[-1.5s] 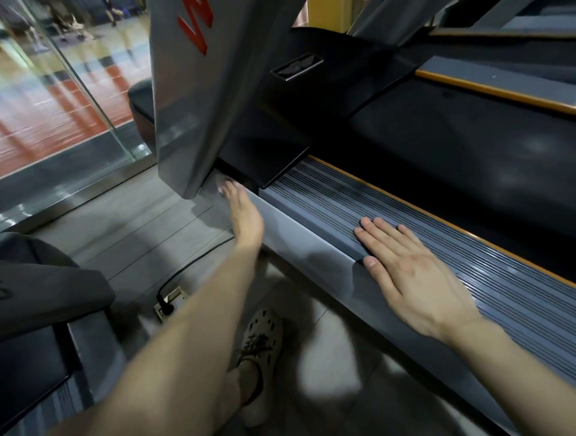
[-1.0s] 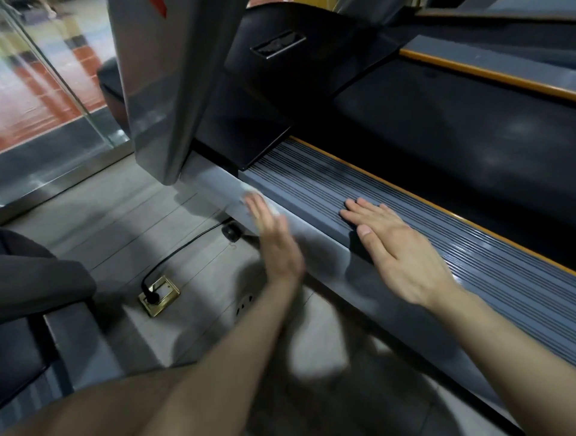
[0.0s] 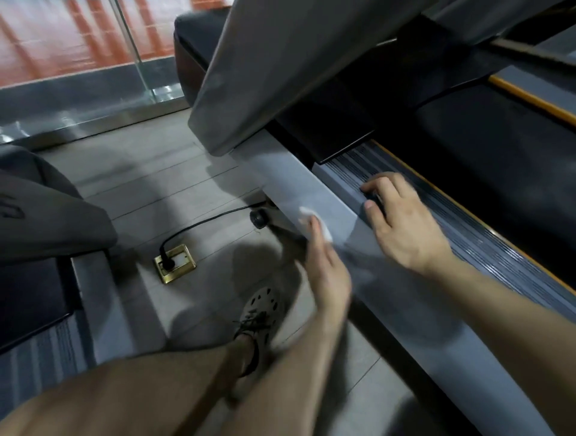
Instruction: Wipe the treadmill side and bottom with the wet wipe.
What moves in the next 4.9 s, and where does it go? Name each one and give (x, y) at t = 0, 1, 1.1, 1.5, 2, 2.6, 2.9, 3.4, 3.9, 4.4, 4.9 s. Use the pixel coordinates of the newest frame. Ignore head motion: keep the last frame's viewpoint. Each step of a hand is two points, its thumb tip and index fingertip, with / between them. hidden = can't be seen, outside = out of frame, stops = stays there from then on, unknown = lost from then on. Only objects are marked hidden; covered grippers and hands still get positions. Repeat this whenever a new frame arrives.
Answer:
white wet wipe: (314, 223) (274, 174) (271, 154) (362, 270) (471, 363) (492, 399) (346, 257) (407, 346) (485, 425) (508, 430) outside
left hand: (322, 248)/(310, 217) (275, 187)/(275, 170) (272, 168)/(271, 144) (369, 298)/(362, 257) (477, 425)/(480, 358) outside/(502, 403) (364, 307)/(343, 252) (420, 366)/(404, 341) (483, 428)/(480, 415) (503, 435)/outside outside
right hand: (369, 202)/(367, 193) (376, 205)/(367, 190) (377, 205)/(367, 190) (381, 208)/(368, 191) (519, 327)/(504, 284) (517, 322)/(504, 282) (518, 322)/(504, 282) outside outside outside outside

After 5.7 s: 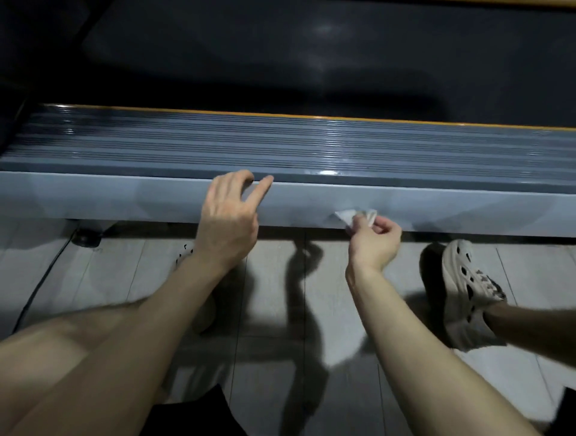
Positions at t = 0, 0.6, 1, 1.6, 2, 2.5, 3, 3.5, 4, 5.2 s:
white wet wipe: (355, 218) (314, 200) (396, 200) (431, 191) (422, 214) (402, 211) (365, 218) (362, 221) (360, 214) (410, 231)
left hand: (245, 210)/(260, 172) (237, 209)/(258, 161) (262, 211)/(259, 161) (271, 211)/(259, 168) (344, 191)/(365, 154) (337, 181)/(359, 163) (337, 181)/(345, 175) (349, 190)/(358, 174) (341, 187)/(354, 161) (306, 221)/(347, 147)
right hand: (357, 218)/(371, 219) (315, 205)/(319, 197) (399, 203)/(405, 200) (423, 201)/(430, 193) (422, 218)/(426, 209) (406, 216)/(407, 206) (378, 220)/(380, 212) (372, 223)/(375, 219) (374, 216)/(376, 207) (420, 236)/(425, 234)

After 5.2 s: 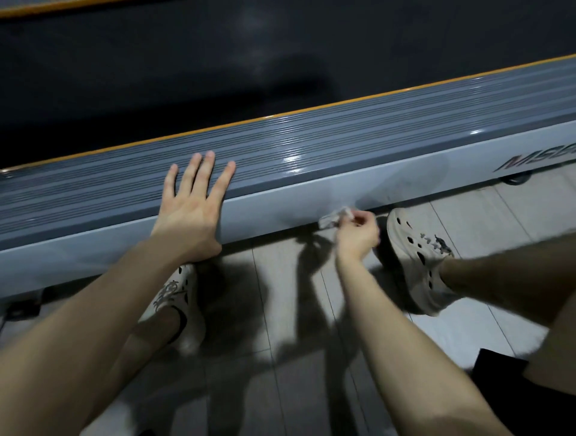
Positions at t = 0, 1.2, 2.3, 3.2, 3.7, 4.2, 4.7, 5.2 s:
white wet wipe: (335, 218) (384, 172) (390, 183) (454, 155) (458, 182) (483, 173) (395, 157) (547, 127)
left hand: (214, 242)/(227, 158) (318, 205)/(338, 114) (386, 143)/(383, 110) (379, 147)/(387, 125) stops
right hand: (346, 220)/(349, 217) (384, 174)/(389, 169) (387, 188)/(389, 178) (452, 166)/(457, 153) (458, 188)/(461, 180) (486, 176)/(487, 171) (398, 171)/(400, 156) (550, 139)/(546, 127)

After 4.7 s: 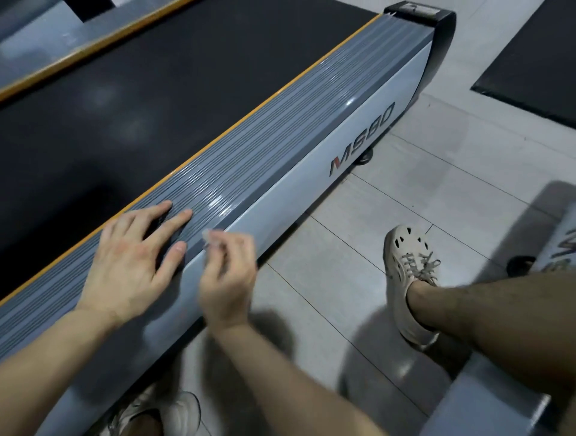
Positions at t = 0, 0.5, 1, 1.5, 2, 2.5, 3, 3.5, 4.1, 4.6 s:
white wet wipe: (209, 236) (335, 129) (328, 147) (299, 192) (297, 220) (376, 145) (341, 177) (333, 160) (391, 89) (381, 103)
left hand: (179, 240)/(183, 209) (181, 241)/(186, 211) (236, 188)/(228, 177) (307, 135)/(313, 114) (307, 133)/(314, 113) (302, 129)/(314, 113) (303, 129)/(313, 113) (303, 129)/(313, 113) stops
right hand: (222, 246)/(213, 234) (344, 138)/(334, 129) (332, 143)/(321, 139) (306, 194)/(300, 185) (298, 222)/(296, 218) (384, 144)/(387, 140) (341, 175)/(340, 172) (332, 160)/(331, 153) (389, 95)/(391, 81) (379, 108)/(379, 93)

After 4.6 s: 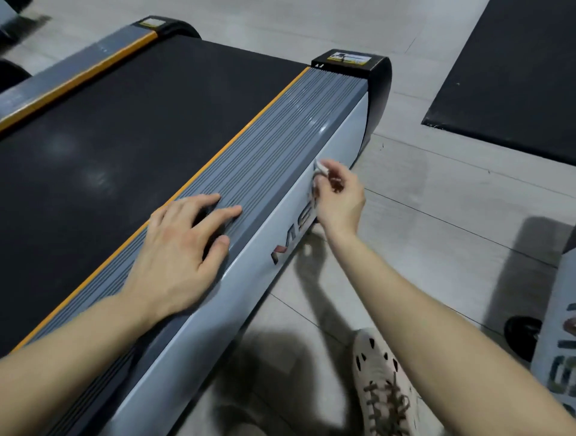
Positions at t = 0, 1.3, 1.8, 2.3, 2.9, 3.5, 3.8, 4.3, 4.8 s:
white wet wipe: (320, 173) (370, 105) (368, 124) (362, 148) (356, 137) (343, 168) (278, 297) (239, 200) (90, 239)
left hand: (222, 234)/(235, 211) (310, 124)/(316, 110) (309, 124)/(315, 110) (314, 123)/(315, 109) (311, 122)/(316, 109) (308, 122)/(317, 107) (311, 126)/(319, 114) (210, 263)/(223, 238) (109, 304)/(104, 260)
right hand: (319, 178)/(316, 162) (372, 109)/(368, 100) (372, 133)/(367, 118) (365, 156)/(361, 145) (361, 143)/(357, 130) (349, 176)/(340, 166) (295, 300)/(275, 296) (260, 187)/(236, 174) (121, 225)/(71, 214)

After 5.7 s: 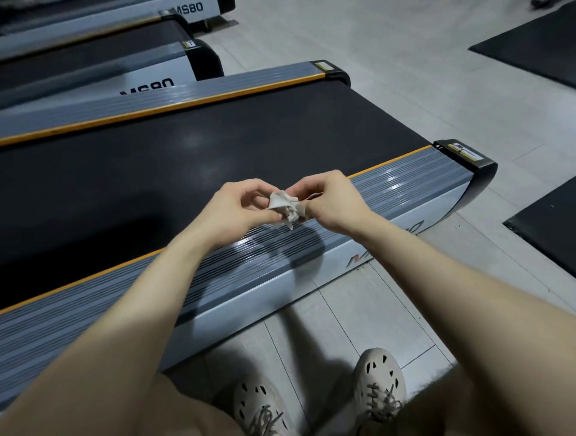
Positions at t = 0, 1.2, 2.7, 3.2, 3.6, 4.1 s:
white wet wipe: (286, 208) (212, 246) hidden hidden hidden hidden
left hand: (280, 219)/(283, 200) (181, 271)/(182, 259) unknown
right hand: (291, 211)/(283, 201) (213, 243)/(219, 237) unknown

